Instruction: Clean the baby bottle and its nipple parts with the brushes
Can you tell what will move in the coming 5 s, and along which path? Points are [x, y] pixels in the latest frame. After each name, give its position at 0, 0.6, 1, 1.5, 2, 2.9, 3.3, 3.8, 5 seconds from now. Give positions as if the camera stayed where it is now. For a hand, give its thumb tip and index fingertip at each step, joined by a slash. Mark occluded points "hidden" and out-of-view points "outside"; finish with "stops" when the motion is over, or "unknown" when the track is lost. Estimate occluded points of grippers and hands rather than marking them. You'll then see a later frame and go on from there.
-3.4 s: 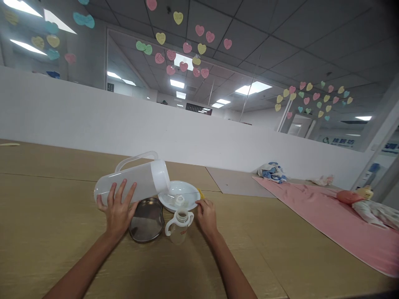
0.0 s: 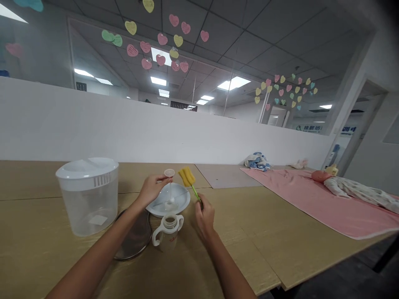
yellow sponge brush with green handle: [192, 185] [188, 188] [190, 187] [186, 190] [180, 202] [188, 190] stops
clear straw with round top and white weight: [170, 184] [134, 206] [136, 215] [138, 227] stops
clear bottle cap: hidden hidden [168, 205] [168, 205] [165, 194] [137, 213] [124, 221] stops
clear silicone nipple: hidden hidden hidden hidden hidden hidden hidden [163, 186] [135, 240]
left hand: [172, 178]/[173, 178] [143, 198]/[141, 202] unknown
right hand: [198, 203]/[194, 195] [199, 204]/[193, 197] [200, 203]/[196, 197] [198, 204]/[192, 199] [192, 210]/[186, 203] [199, 203]/[195, 198] stops

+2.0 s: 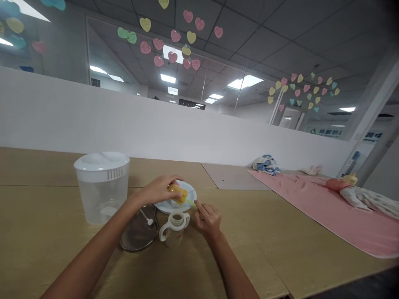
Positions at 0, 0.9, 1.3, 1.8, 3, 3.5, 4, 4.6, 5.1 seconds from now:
yellow sponge brush with green handle: [186, 200] [195, 190] stops
clear bottle cap: [174, 192] [146, 209] [133, 216] stops
white bottle collar ring: [176, 202] [176, 202] [176, 202] [176, 202] hidden [181, 200] [154, 210] [142, 230] [141, 233]
clear silicone nipple: hidden hidden hidden [171, 184] [142, 233] [142, 233] hidden hidden hidden
right hand: [199, 210]/[192, 202] [206, 203]/[201, 197] [206, 204]/[201, 198] [206, 206]/[200, 199] stops

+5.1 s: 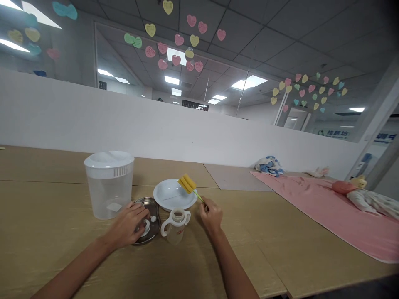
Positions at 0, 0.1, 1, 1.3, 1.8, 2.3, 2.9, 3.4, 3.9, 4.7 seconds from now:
yellow sponge brush with green handle: [194, 190] [194, 190] [194, 202] [185, 206] [176, 214] [192, 196] [203, 200] [203, 197] hidden hidden
clear baby bottle with white handles: [176, 225] [176, 225] [161, 215] [145, 204] [163, 215] [136, 195] [153, 197] [177, 225] stops
left hand: [143, 223]/[148, 220] [150, 224]/[155, 213] [168, 219]/[164, 201] [149, 207]/[158, 197] [162, 219]/[176, 219] [143, 203]/[155, 194] [159, 200]/[164, 188] [179, 231]/[177, 204] [155, 203]/[158, 203] [153, 201]/[150, 205]
right hand: [205, 204]/[200, 198] [205, 204]/[200, 198] [202, 208]/[197, 206] [195, 209]/[196, 208] [183, 217]/[185, 210] [200, 202]/[202, 204] [210, 207]/[208, 208] [206, 205]/[204, 202] [195, 187]/[195, 187] [196, 188]/[195, 186]

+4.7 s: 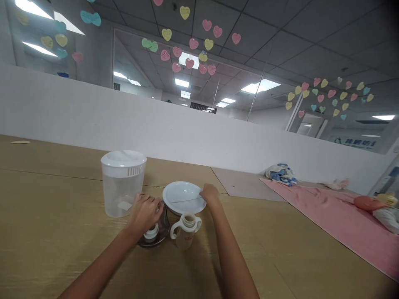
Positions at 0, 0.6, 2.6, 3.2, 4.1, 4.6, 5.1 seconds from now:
clear straw with round top and white weight: hidden [151, 194] hidden [177, 201] stops
thin wire straw brush: [186, 199] [185, 195] [198, 181] [188, 187] [182, 186] stops
left hand: [163, 204]/[159, 207] [163, 197]/[163, 189] unknown
right hand: [205, 193]/[204, 191] [202, 191]/[200, 189] [206, 181]/[199, 202] [189, 163]/[190, 184] [186, 166]/[187, 184] [186, 166]/[185, 181] [180, 168]/[180, 180]

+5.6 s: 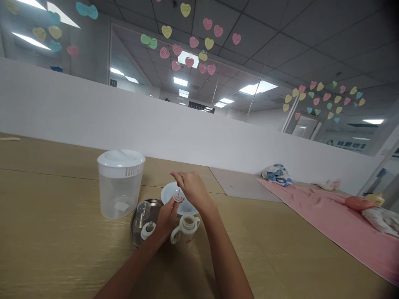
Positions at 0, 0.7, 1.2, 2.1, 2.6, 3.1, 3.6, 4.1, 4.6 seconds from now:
thin wire straw brush: [179, 191] hidden hidden hidden [188, 198] [186, 198] [185, 197] [188, 193] [202, 179]
left hand: [178, 200]/[183, 201] [179, 201]/[183, 202] [179, 201]/[183, 202] [179, 202]/[182, 207] [181, 205]/[185, 208] [182, 203]/[184, 207] [182, 203]/[184, 209] [181, 203]/[185, 207] [183, 205]/[187, 210]
right hand: [175, 177]/[172, 182] [174, 193]/[170, 191] [172, 185]/[175, 196] [172, 186]/[174, 195] [180, 188]/[186, 196] [179, 186]/[182, 196] [182, 180]/[181, 188] [189, 176]/[190, 188] [214, 162]/[219, 177]

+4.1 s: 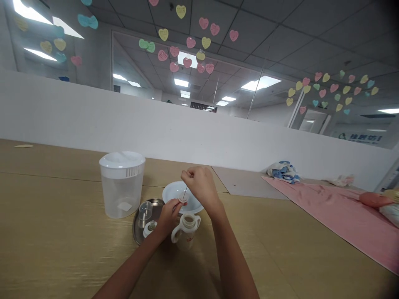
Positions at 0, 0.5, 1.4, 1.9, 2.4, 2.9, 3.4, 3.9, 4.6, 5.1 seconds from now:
clear straw with round top and white weight: [181, 202] [183, 202] [179, 197] [180, 190] [181, 187] [183, 185] [185, 199] [186, 205] [188, 222] [188, 222]
white bottle collar ring: [150, 228] [150, 228] [150, 228] [150, 228] [153, 228] [155, 227] [158, 212] [158, 203] stops
thin wire straw brush: [185, 191] [197, 177] hidden hidden hidden [173, 201] [173, 201] [173, 201] hidden hidden
left hand: [182, 203]/[186, 206] [184, 204]/[188, 209] [183, 200]/[187, 206] [158, 213]/[162, 207] [156, 228]/[158, 225] [154, 226]/[155, 225] [154, 213]/[153, 218] [152, 208]/[152, 212] [150, 210]/[151, 211] [153, 209]/[155, 203]
right hand: [188, 174]/[189, 186] [211, 160]/[216, 175] [182, 205]/[178, 200] [183, 195]/[179, 190] unknown

